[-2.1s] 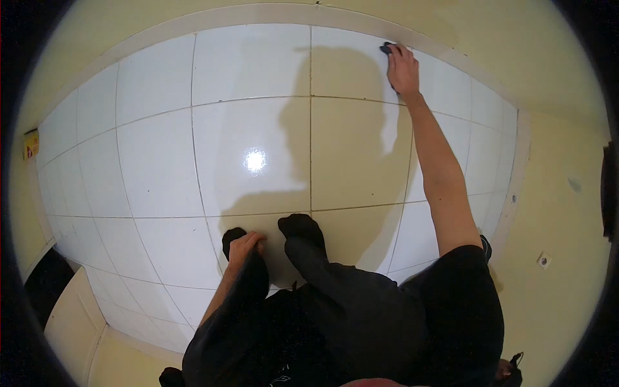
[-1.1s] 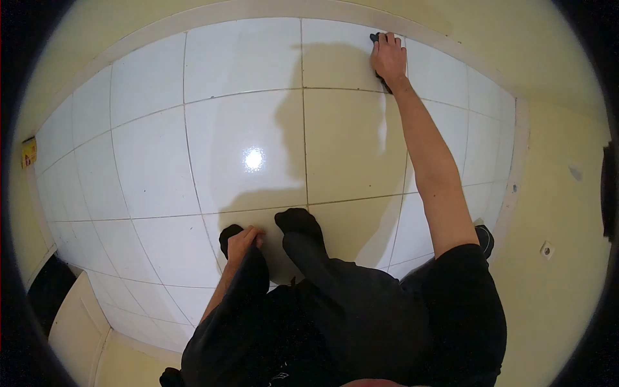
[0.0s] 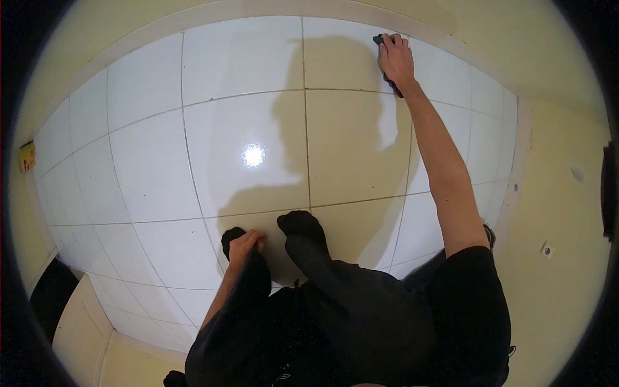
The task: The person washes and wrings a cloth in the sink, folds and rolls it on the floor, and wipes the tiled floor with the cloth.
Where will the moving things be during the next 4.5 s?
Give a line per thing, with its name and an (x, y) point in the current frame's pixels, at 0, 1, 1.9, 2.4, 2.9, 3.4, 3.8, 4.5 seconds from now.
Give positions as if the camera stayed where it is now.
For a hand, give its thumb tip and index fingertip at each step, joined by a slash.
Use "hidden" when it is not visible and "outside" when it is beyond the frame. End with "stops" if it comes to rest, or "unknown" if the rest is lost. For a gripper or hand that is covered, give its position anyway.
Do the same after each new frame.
dark folded cloth: (381, 45) (378, 43) (386, 46) (385, 40) (380, 43) (420, 57) (326, 44) (325, 159)
right hand: (380, 45)/(383, 36) (378, 45)/(382, 36) (386, 49)/(389, 40) (383, 42)/(387, 33) (382, 46)/(384, 35) (411, 58)/(418, 50) (322, 52)/(321, 36) (324, 173)/(320, 151)

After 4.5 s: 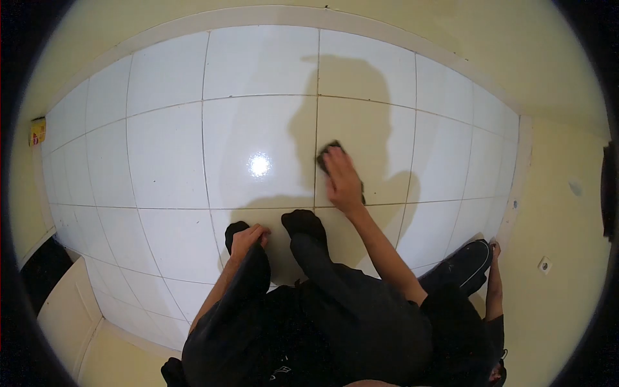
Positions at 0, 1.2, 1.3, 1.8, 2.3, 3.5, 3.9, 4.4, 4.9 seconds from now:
dark folded cloth: (332, 161) (277, 119) (288, 133) (399, 192) (344, 126) (417, 178) (378, 96) (223, 159) (371, 157)
right hand: (330, 174)/(328, 152) (276, 137)/(268, 114) (288, 152)/(280, 130) (395, 200)/(405, 185) (336, 141)/(342, 119) (413, 185)/(422, 172) (377, 105)/(376, 89) (230, 165)/(216, 154) (382, 152)/(383, 134)

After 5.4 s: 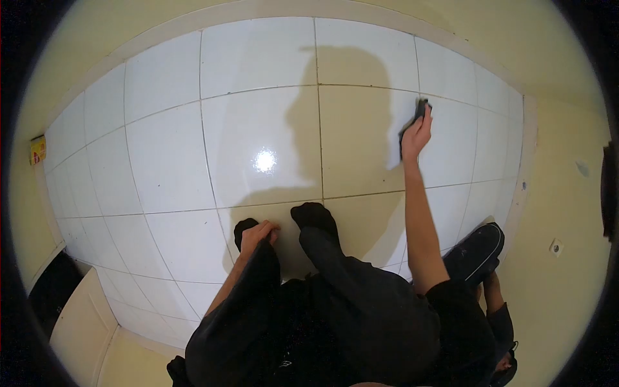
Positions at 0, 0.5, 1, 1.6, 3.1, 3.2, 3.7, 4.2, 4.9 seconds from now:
dark folded cloth: (418, 116) (362, 33) (241, 56) (254, 158) (353, 143) (327, 134) (246, 157) (282, 157) (428, 121)
right hand: (421, 117)/(427, 104) (359, 41)/(361, 27) (244, 69)/(234, 55) (261, 171)/(246, 161) (353, 158)/(352, 138) (327, 147)/(323, 129) (251, 172)/(236, 161) (291, 171)/(275, 157) (423, 125)/(433, 115)

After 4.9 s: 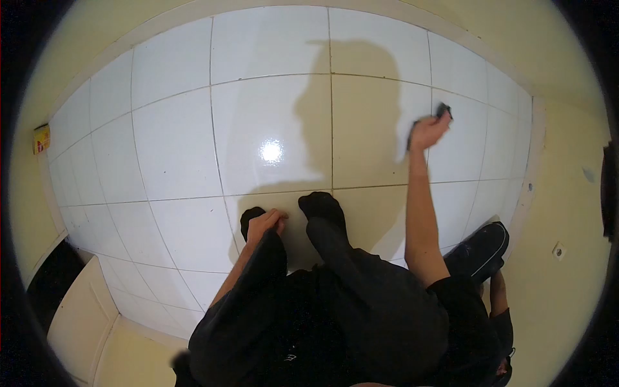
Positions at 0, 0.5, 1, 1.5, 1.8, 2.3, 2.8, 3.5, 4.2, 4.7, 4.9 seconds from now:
dark folded cloth: (439, 115) (463, 96) (308, 40) (300, 158) (404, 187) (449, 128) (286, 91) (340, 177) (415, 189) (292, 122) (247, 126)
right hand: (435, 119)/(445, 110) (459, 97)/(466, 90) (312, 51)/(302, 39) (307, 169)/(292, 158) (398, 199)/(405, 181) (446, 132)/(454, 122) (285, 106)/(276, 92) (347, 190)/(330, 181) (408, 193)/(420, 183) (288, 138)/(284, 118) (249, 144)/(235, 129)

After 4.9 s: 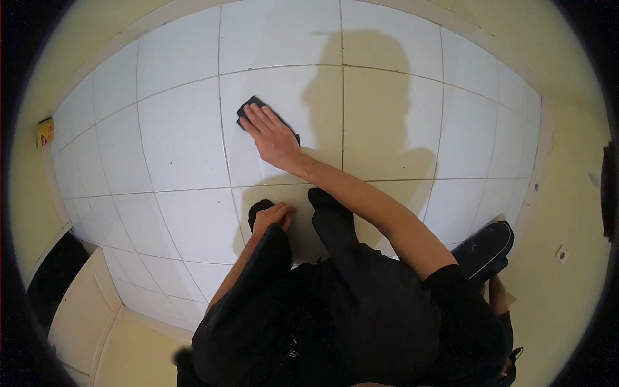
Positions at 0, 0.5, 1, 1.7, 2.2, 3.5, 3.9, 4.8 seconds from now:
dark folded cloth: (256, 116) (292, 117) (352, 24) (263, 5) (215, 49) (248, 16) (212, 75) (303, 133)
left hand: (287, 218)/(292, 211) (288, 218)/(292, 211) (288, 218)/(291, 209) (285, 212)/(289, 205) (284, 210)/(285, 206) (263, 253)/(266, 243) stops
right hand: (258, 135)/(244, 119) (299, 136)/(284, 119) (343, 30)/(351, 15) (249, 18)/(255, 1) (221, 56)/(208, 53) (246, 25)/(240, 15) (219, 85)/(206, 81) (308, 143)/(301, 130)

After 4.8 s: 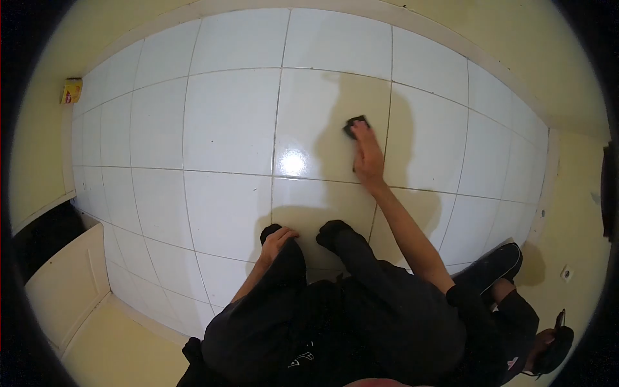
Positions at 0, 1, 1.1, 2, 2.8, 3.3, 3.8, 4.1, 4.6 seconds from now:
dark folded cloth: (357, 131) (332, 54) (313, 71) (398, 139) (289, 108) (330, 147) (365, 156) (354, 145) (266, 113)
right hand: (359, 141)/(355, 127) (334, 62)/(324, 53) (316, 81)/(305, 72) (397, 143)/(401, 129) (295, 116)/(283, 110) (341, 155)/(323, 155) (369, 168)/(361, 154) (352, 155)/(351, 140) (267, 122)/(258, 114)

